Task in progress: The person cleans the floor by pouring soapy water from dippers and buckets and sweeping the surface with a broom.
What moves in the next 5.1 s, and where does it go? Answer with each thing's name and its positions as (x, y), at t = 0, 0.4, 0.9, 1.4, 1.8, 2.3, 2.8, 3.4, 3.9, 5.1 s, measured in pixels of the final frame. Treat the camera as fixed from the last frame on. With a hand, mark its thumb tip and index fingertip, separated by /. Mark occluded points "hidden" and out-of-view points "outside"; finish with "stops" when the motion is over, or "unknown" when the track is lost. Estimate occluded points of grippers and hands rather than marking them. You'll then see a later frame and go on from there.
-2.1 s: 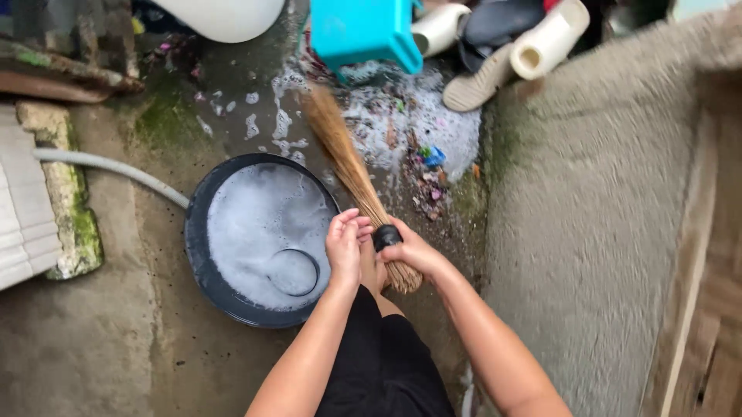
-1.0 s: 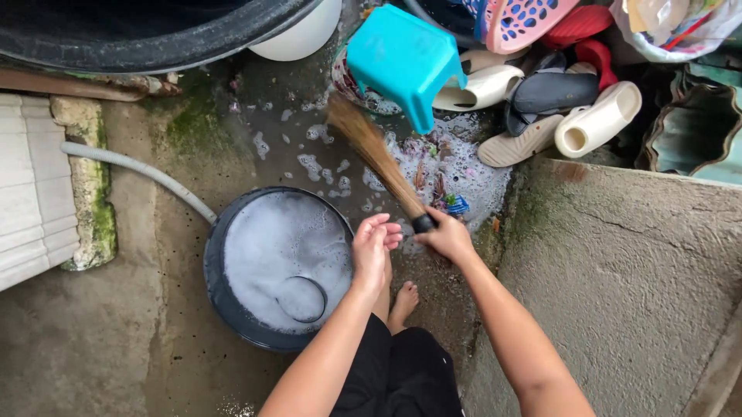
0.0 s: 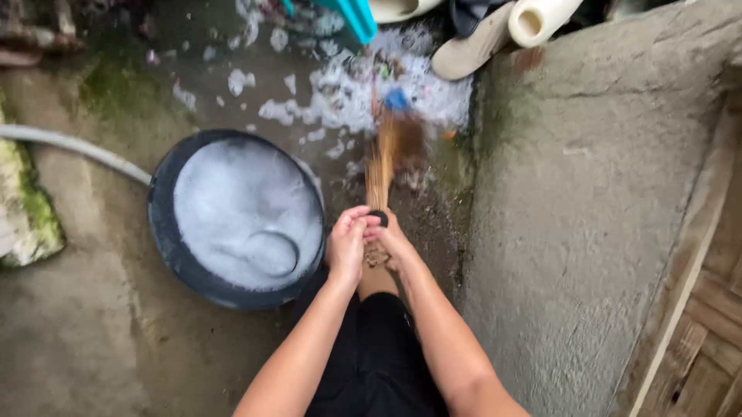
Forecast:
stick broom: (381, 180) (382, 231) (387, 194) (339, 164) (215, 117) (197, 108) (199, 141) (196, 135) (174, 145) (140, 119)
left hand: (362, 218)/(367, 208) (317, 223)/(324, 214) (227, 232)/(237, 221) (195, 216)/(210, 208) (95, 169)/(112, 163) (59, 172)/(78, 165) (89, 202)/(104, 193) (68, 199)/(83, 189) (14, 176)/(26, 166) outside
right hand: (370, 234)/(374, 214) (352, 252)/(363, 241) (344, 227)/(364, 212) (310, 217)/(328, 197) (188, 159)/(211, 147) (157, 148)/(184, 141) (149, 202)/(195, 177) (141, 180)/(186, 162) (118, 192)/(163, 174) (105, 184)/(153, 153)

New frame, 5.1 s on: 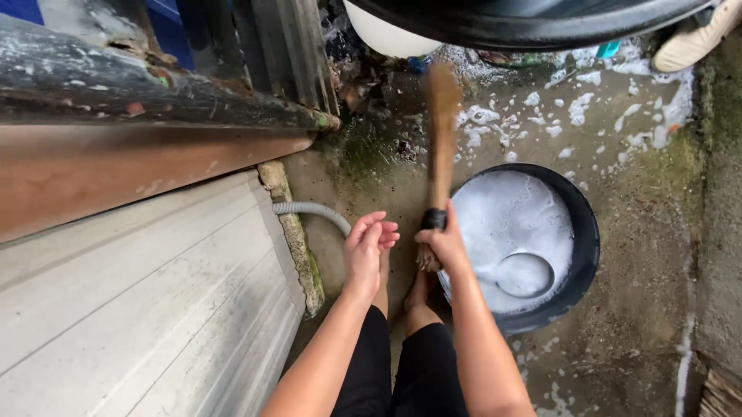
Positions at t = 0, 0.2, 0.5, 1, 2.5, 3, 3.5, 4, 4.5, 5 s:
stick broom: (439, 168) (464, 142) (379, 148) (367, 162) (560, 251) (520, 230) (524, 227) (589, 364) outside outside
black water dipper: (524, 275) (524, 275) (524, 275) (524, 275) (524, 275) (524, 275) (517, 262) outside outside outside
left hand: (375, 224)/(382, 215) (369, 220)/(376, 211) (366, 222)/(374, 214) (367, 224)/(375, 217) (507, 334)/(493, 306) (481, 300)/(477, 275) (480, 310)/(474, 291) outside outside outside
right hand: (421, 231)/(446, 196) (423, 185)/(445, 162) (372, 204)/(390, 175) (354, 213)/(359, 205) (478, 349)/(514, 320) (471, 258)/(457, 257) (487, 268)/(477, 273) (530, 409)/(516, 414) outside outside

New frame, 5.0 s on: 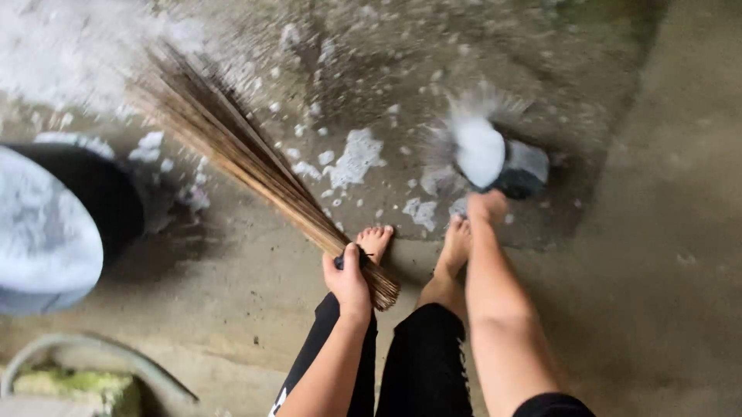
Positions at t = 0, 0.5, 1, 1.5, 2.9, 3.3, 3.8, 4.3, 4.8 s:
stick broom: (264, 180) (193, 229) (39, 261) (56, 297) (450, 124) (452, 132) (378, 156) (288, 95) (163, 102)
black water dipper: (507, 164) (472, 125) (51, 170) (92, 166) (676, 67) (672, 30) outside outside outside
left hand: (347, 249)/(342, 247) (338, 292)/(319, 288) (157, 300)/(151, 301) (132, 301)/(135, 303) (565, 183)/(556, 182) (574, 135)/(565, 141) (495, 134)/(491, 140) (366, 89)/(372, 101) (240, 74)/(260, 84)
right hand: (477, 197)/(485, 198) (437, 190)/(454, 178) (164, 205)/(150, 183) (152, 173)/(147, 160) (677, 141)/(691, 155) (657, 63)/(670, 75) (524, 4)/(540, 17) (448, 7)/(453, 8) (242, 5)/(246, 5)

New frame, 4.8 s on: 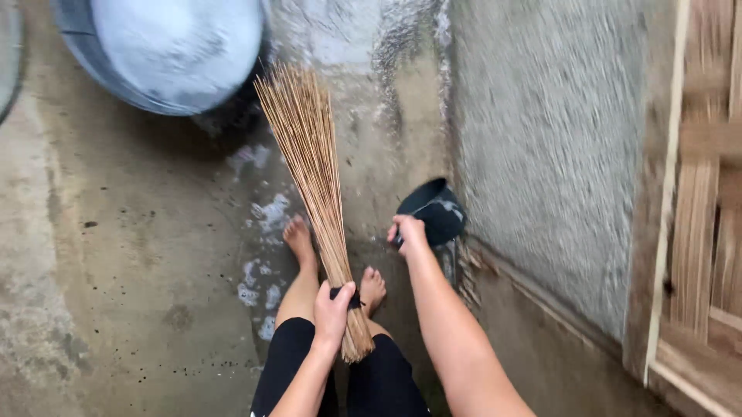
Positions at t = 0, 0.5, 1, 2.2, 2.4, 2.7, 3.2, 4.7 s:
stick broom: (321, 208) (189, 126) (202, 256) (400, 199) (367, 264) outside (356, 254) (348, 161)
black water dipper: (432, 213) (222, 18) outside stops
left hand: (350, 282)/(346, 285) (238, 203)/(240, 198) (252, 272)/(265, 270) (336, 346)/(330, 336) (344, 372)/(337, 360) (332, 409)/(325, 397) (320, 403)/(316, 392) (310, 120)/(316, 111)
right hand: (395, 214)/(395, 218) (234, 104)/(250, 92) (254, 270)/(231, 243) (432, 247)/(430, 212) (423, 315)/(415, 288) (380, 384)/(362, 383) (390, 296)/(372, 276) (412, 152)/(397, 142)

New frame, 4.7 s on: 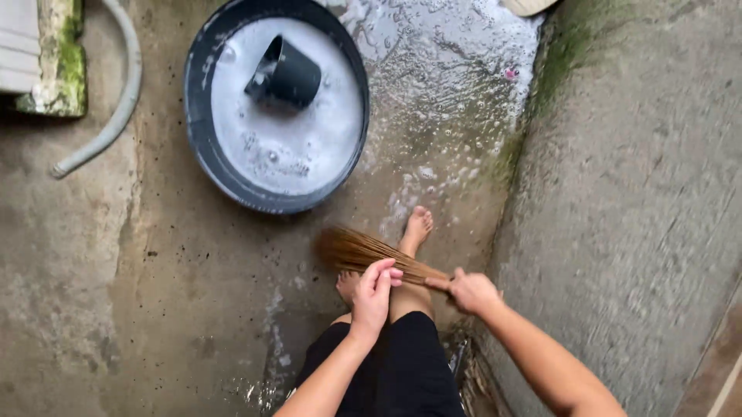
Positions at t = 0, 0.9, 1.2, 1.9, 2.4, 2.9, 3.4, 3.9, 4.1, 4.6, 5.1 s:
stick broom: (397, 266) (412, 89) (420, 94) (357, 21) (450, 55) (594, 112) (517, 104) (517, 104) hidden hidden hidden
large black basin: (277, 104) (277, 104) (277, 104) (277, 104) (277, 104) (277, 104) (277, 104) (281, 99) (271, 111) (210, 139) (145, 198)
left hand: (386, 273)/(392, 263) (355, 133)/(364, 129) (336, 112)/(345, 108) (298, 111)/(303, 104) (362, 116)/(368, 108) (390, 170)/(394, 163) (272, 220)/(265, 221) (240, 189)/(224, 192) (223, 179)/(219, 179) (155, 154)/(155, 149) (84, 192)/(80, 189)
right hand: (457, 286)/(446, 271) (408, 137)/(425, 117) (385, 110)/(407, 95) (343, 4)/(332, 14) (486, 47)/(451, 63) (672, 112)/(627, 100) (358, 188)/(374, 195) (342, 197)/(351, 196) (331, 202)/(338, 203) (260, 227)/(265, 229) (165, 275)/(168, 280)

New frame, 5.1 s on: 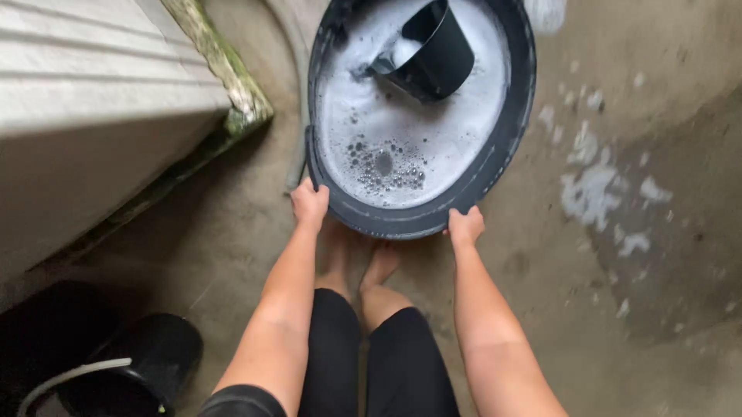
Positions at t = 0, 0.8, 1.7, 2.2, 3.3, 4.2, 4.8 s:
large black basin: (420, 107) (393, 235) (365, 287) stops
black water dipper: (429, 54) (429, 54) (429, 54) (394, 225) (579, 406) (580, 215) (361, 291)
left hand: (321, 187)/(314, 189) (296, 282)/(295, 280) (334, 308)/(333, 314) (334, 300)/(337, 294) outside/(539, 414) (473, 289)/(470, 280) (468, 278)/(453, 272)
right hand: (451, 209)/(456, 212) (405, 316)/(408, 322) (371, 233)/(358, 228) (370, 256)/(386, 252) (543, 411)/outside (521, 257)/(533, 254) (474, 264)/(474, 244)

